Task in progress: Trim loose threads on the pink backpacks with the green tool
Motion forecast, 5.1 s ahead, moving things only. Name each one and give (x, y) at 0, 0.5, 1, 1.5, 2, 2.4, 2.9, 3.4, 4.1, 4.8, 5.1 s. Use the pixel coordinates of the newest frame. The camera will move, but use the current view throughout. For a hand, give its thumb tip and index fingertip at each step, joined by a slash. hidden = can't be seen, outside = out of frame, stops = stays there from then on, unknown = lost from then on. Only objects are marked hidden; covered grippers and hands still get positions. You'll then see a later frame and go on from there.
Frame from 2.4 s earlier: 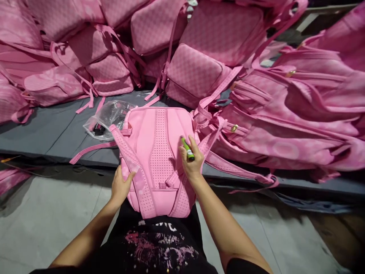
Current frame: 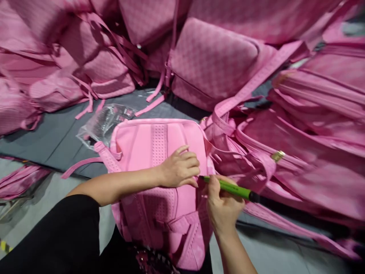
pink camouflage backpack: (161, 186) (161, 185) (156, 205) (173, 246) (163, 241) (175, 226) (172, 210) (173, 207) (170, 206) (164, 236) (164, 223)
green pen-shaped tool: (229, 188) (230, 183) (210, 240) (205, 236) (190, 225) (213, 224) (211, 207) (203, 200) (195, 199) (153, 220) (150, 198)
left hand: (201, 188)/(193, 173) (201, 184)/(194, 169) (197, 180)/(189, 161) (164, 198)/(162, 185) (169, 177)/(189, 140) (178, 178)/(208, 148) (185, 172)/(208, 147) (179, 167)/(201, 142) (180, 168)/(201, 143) (123, 199)/(123, 155) (130, 183)/(136, 147)
right hand: (213, 175)/(210, 177) (210, 176)/(210, 178) (209, 224)/(213, 218) (192, 216)/(186, 204) (179, 207)/(174, 203) (192, 210)/(198, 189) (197, 201)/(191, 189) (190, 197)/(184, 187) (181, 190)/(179, 183) (141, 217)/(140, 204) (140, 197)/(140, 187)

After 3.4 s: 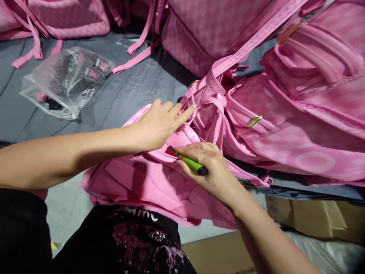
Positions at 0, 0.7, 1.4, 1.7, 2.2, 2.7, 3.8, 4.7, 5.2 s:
pink camouflage backpack: (160, 171) (157, 171) (152, 196) (150, 186) (149, 182) (145, 179) (144, 179) (115, 174) (118, 172)
green pen-shaped tool: (190, 162) (182, 162) (141, 185) (137, 165) (132, 164) (132, 164) (120, 162) (123, 157) (123, 160)
clear plastic bag of tags: (66, 82) (66, 82) (66, 82) (66, 82) (66, 82) (66, 82) (66, 82) (68, 86) (74, 88)
left hand: (168, 134)/(193, 106) (168, 135)/(194, 108) (106, 169)/(101, 117) (112, 153)/(118, 110) (113, 152)/(120, 110) (106, 147)/(123, 113) (106, 141)/(125, 113) (54, 106)/(61, 106) (78, 104)/(72, 102)
right hand: (178, 161)/(172, 153) (170, 155)/(167, 149) (129, 184)/(127, 172) (126, 166)/(126, 156) (121, 164)/(120, 152) (122, 164)/(121, 153) (110, 162)/(109, 153) (112, 158)/(113, 154) (115, 159)/(111, 155)

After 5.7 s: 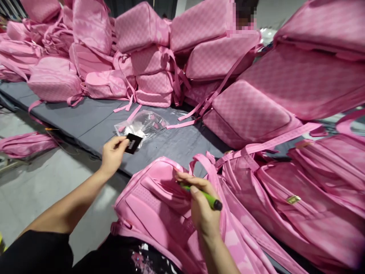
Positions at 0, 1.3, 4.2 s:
pink camouflage backpack: (174, 217) (170, 220) (74, 153)
green pen-shaped tool: (202, 196) (178, 196) (296, 260)
small black tag: (133, 143) (166, 188) hidden
left hand: (127, 142)/(128, 143) (150, 194)/(144, 168) unknown
right hand: (192, 187)/(185, 183) (179, 195)/(173, 192) (254, 241)/(238, 222)

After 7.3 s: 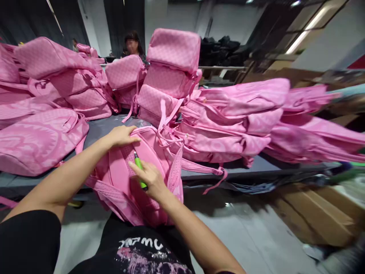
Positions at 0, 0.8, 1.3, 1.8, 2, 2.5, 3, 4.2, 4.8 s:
pink camouflage backpack: (140, 177) (135, 165) (133, 160) (128, 159) (129, 159) (127, 160) (128, 162) (149, 182) (153, 177)
green pen-shaped tool: (140, 172) (167, 163) (176, 157) (172, 160) (171, 160) (170, 158) (170, 158) (157, 171) (161, 165)
right hand: (139, 176)/(135, 165) (162, 162)/(163, 157) (171, 154)/(169, 155) (162, 158)/(163, 158) (162, 158)/(163, 158) (161, 157)/(162, 159) (162, 158)/(162, 159) (149, 172)/(146, 166) (155, 166)/(153, 161)

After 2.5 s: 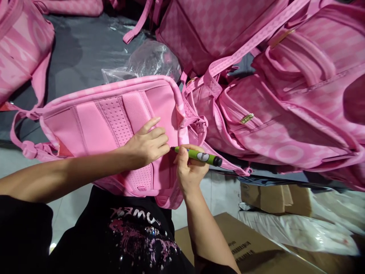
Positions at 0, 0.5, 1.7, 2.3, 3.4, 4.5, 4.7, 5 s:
pink camouflage backpack: (117, 137) (119, 142) (151, 200) (157, 174) (147, 169) (148, 167) (149, 168) (154, 171)
green pen-shaped tool: (198, 155) (198, 155) (172, 197) (179, 170) (172, 158) (170, 162) (168, 161) (148, 160)
left hand: (165, 146)/(162, 148) (166, 146)/(161, 148) (148, 149)/(169, 114) (153, 141)/(175, 107) (154, 129)/(166, 108) (154, 128)/(167, 111) (152, 136)/(170, 109) (124, 141)/(154, 102)
right hand: (181, 148)/(181, 148) (181, 149)/(181, 149) (155, 189)/(153, 185) (167, 167)/(166, 158) (160, 160)/(158, 154) (159, 158)/(152, 155) (162, 159)/(154, 154) (143, 160)/(137, 153)

